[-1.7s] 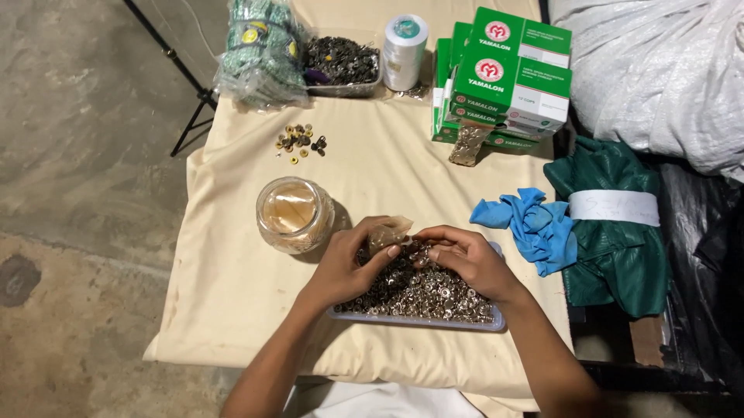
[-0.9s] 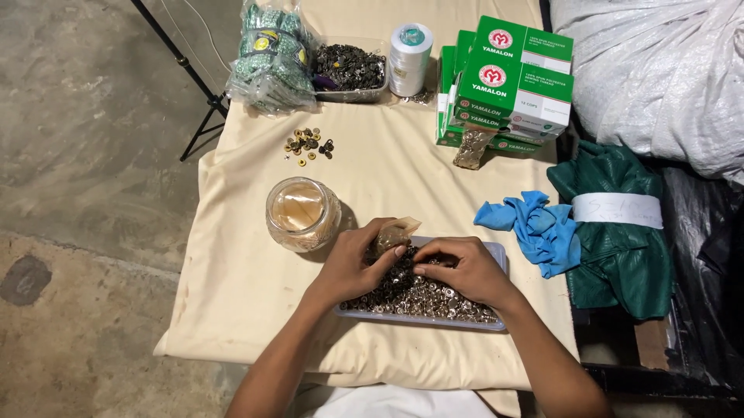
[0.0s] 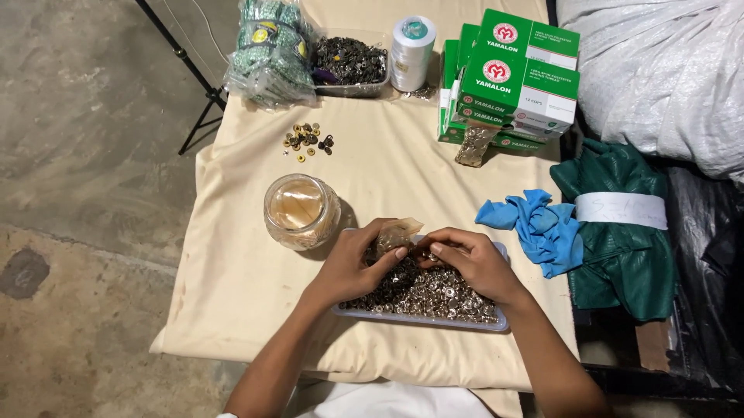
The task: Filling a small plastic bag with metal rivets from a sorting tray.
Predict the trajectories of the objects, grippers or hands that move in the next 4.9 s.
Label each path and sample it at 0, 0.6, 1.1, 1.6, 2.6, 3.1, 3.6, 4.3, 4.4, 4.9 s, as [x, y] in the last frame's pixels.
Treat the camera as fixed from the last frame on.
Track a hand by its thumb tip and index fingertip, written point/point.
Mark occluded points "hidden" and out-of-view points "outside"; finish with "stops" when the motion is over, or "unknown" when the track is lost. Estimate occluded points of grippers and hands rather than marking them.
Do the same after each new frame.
small clear plastic bag: [396, 236] [396, 236] [399, 245] [405, 262] [400, 245] [395, 240] [388, 231] [397, 237] [399, 240] [410, 258]
left hand: [403, 251]/[408, 225] [403, 250]/[408, 220] [409, 261]/[402, 240] [415, 284]/[412, 261] [404, 265]/[409, 219] [406, 257]/[409, 235] [396, 241]/[397, 212] [402, 248]/[408, 216] [406, 253]/[412, 218] [414, 276]/[417, 249]
right hand: [433, 247]/[419, 241] [424, 268]/[413, 257] [422, 269]/[415, 255] [428, 264]/[423, 253] [412, 280]/[407, 270] [426, 261]/[415, 246] [436, 261]/[418, 241] [425, 264]/[423, 246] [425, 264]/[423, 247] [430, 259]/[426, 246]

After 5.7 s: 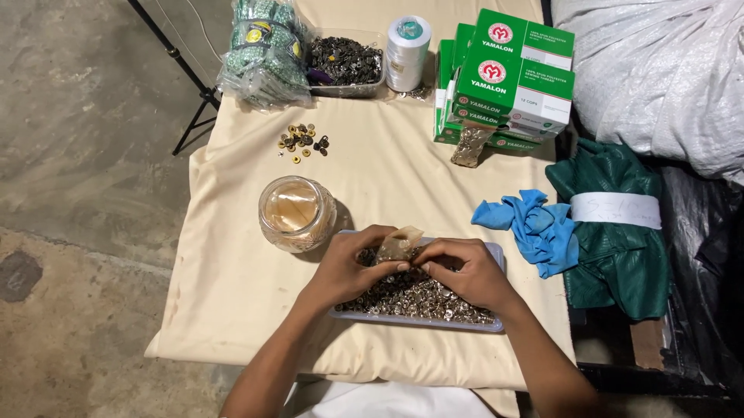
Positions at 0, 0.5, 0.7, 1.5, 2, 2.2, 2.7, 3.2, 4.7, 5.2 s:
small clear plastic bag: [398, 246] [400, 254] [403, 256] [403, 262] [403, 257] [407, 257] [402, 249] [393, 242] [394, 248] [399, 252]
left hand: [404, 266]/[407, 231] [405, 270]/[410, 241] [402, 271]/[413, 243] [405, 276]/[416, 254] [412, 274]/[415, 257] [409, 274]/[407, 262] [405, 264]/[407, 247] [403, 262]/[399, 241] [406, 267]/[401, 247] [408, 271]/[401, 252]
right hand: [424, 266]/[417, 262] [436, 257]/[432, 250] [434, 256]/[437, 241] [427, 259]/[426, 250] [424, 258]/[422, 251] [423, 261]/[425, 252] [435, 248]/[428, 233] [403, 292]/[399, 280] [419, 266]/[412, 260] [427, 254]/[415, 245]

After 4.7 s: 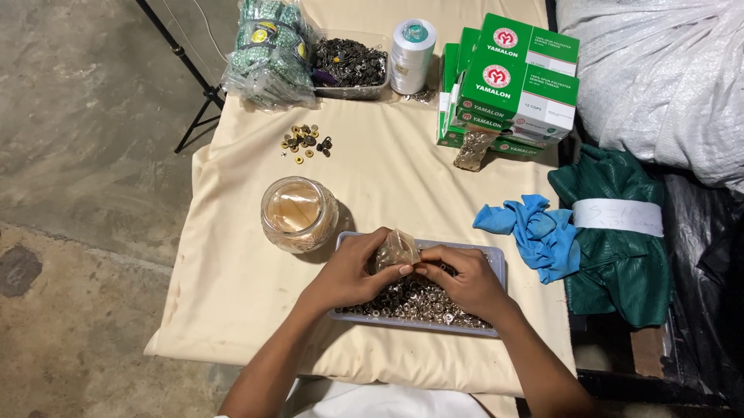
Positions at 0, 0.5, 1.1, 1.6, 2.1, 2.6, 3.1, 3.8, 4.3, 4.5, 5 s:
small clear plastic bag: [396, 250] [401, 253] [403, 262] [408, 259] [405, 255] [400, 249] [397, 246] [398, 244] [404, 258] stops
left hand: [408, 268]/[403, 248] [410, 273]/[403, 253] [410, 278]/[404, 258] [412, 279]/[416, 248] [410, 277]/[407, 257] [402, 266]/[398, 254] [404, 261]/[407, 238] [405, 260]/[410, 236] [413, 276]/[409, 259] [416, 283]/[405, 268] [415, 283]/[411, 260]
right hand: [421, 268]/[414, 262] [429, 256]/[418, 246] [419, 273]/[410, 256] [427, 261]/[424, 258] [427, 259]/[421, 246] [409, 290]/[414, 286] [414, 274]/[414, 267] [410, 273]/[406, 266] [427, 259]/[429, 253] [427, 264]/[432, 259] [439, 257]/[429, 248]

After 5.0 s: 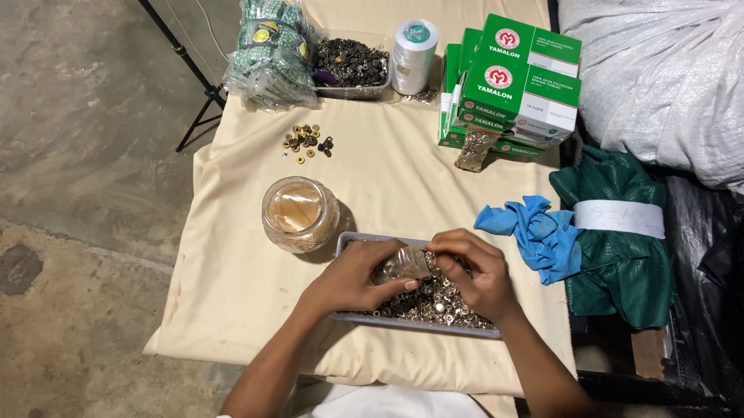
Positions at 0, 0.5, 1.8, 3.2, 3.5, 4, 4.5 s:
small clear plastic bag: [406, 264] [405, 258] [396, 251] [396, 248] [396, 247] [404, 256] [399, 251]
left hand: [415, 285]/[411, 261] [411, 280]/[420, 240] [405, 262]/[409, 245] [405, 260]/[408, 243] [407, 260]/[407, 244] [410, 272]/[409, 251] [409, 275]/[412, 238]
right hand: [439, 258]/[429, 249] [421, 272]/[416, 274] [414, 270]/[410, 267] [423, 263]/[414, 261] [423, 265]/[413, 261] [434, 262]/[426, 256] [428, 257]/[419, 251]

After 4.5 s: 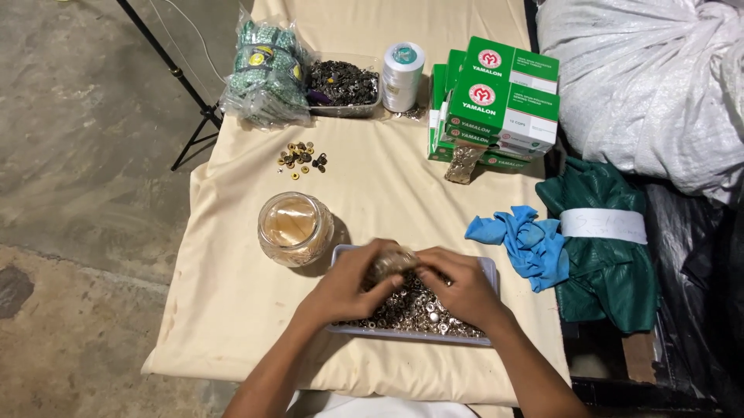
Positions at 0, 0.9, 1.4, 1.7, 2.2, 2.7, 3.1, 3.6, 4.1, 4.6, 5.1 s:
left hand: [402, 286]/[404, 250] [397, 270]/[402, 245] [392, 265]/[396, 248] [394, 267]/[397, 248] [395, 268]/[401, 248] [395, 271]/[397, 232] [403, 277]/[402, 244] [402, 275]/[401, 251] [403, 275]/[402, 251] [404, 275]/[404, 252] [399, 276]/[403, 257]
right hand: [420, 268]/[411, 262] [406, 287]/[401, 285] [396, 307]/[395, 296] [395, 317]/[392, 303] [397, 313]/[393, 305] [402, 303]/[401, 298] [410, 294]/[417, 297] [408, 301]/[423, 298] [409, 294]/[400, 291] [414, 286]/[402, 286] [414, 283]/[403, 275]

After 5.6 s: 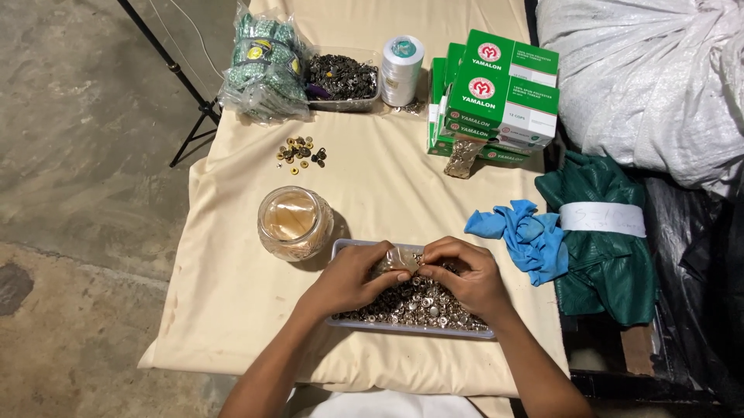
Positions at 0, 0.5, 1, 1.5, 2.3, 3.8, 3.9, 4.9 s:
small clear plastic bag: [402, 260] [397, 275] [403, 273] [395, 263] [387, 255] stops
left hand: [404, 276]/[400, 266] [409, 297]/[404, 279] [406, 292]/[412, 270] [405, 278]/[409, 260] [397, 263]/[399, 255] [399, 260]/[396, 253] [399, 259]/[397, 254] [400, 263]/[401, 250]
right hand: [422, 271]/[423, 261] [418, 276]/[415, 270] [425, 260]/[413, 250] [403, 301]/[397, 283] [415, 268]/[403, 260] [420, 272]/[411, 254] stops

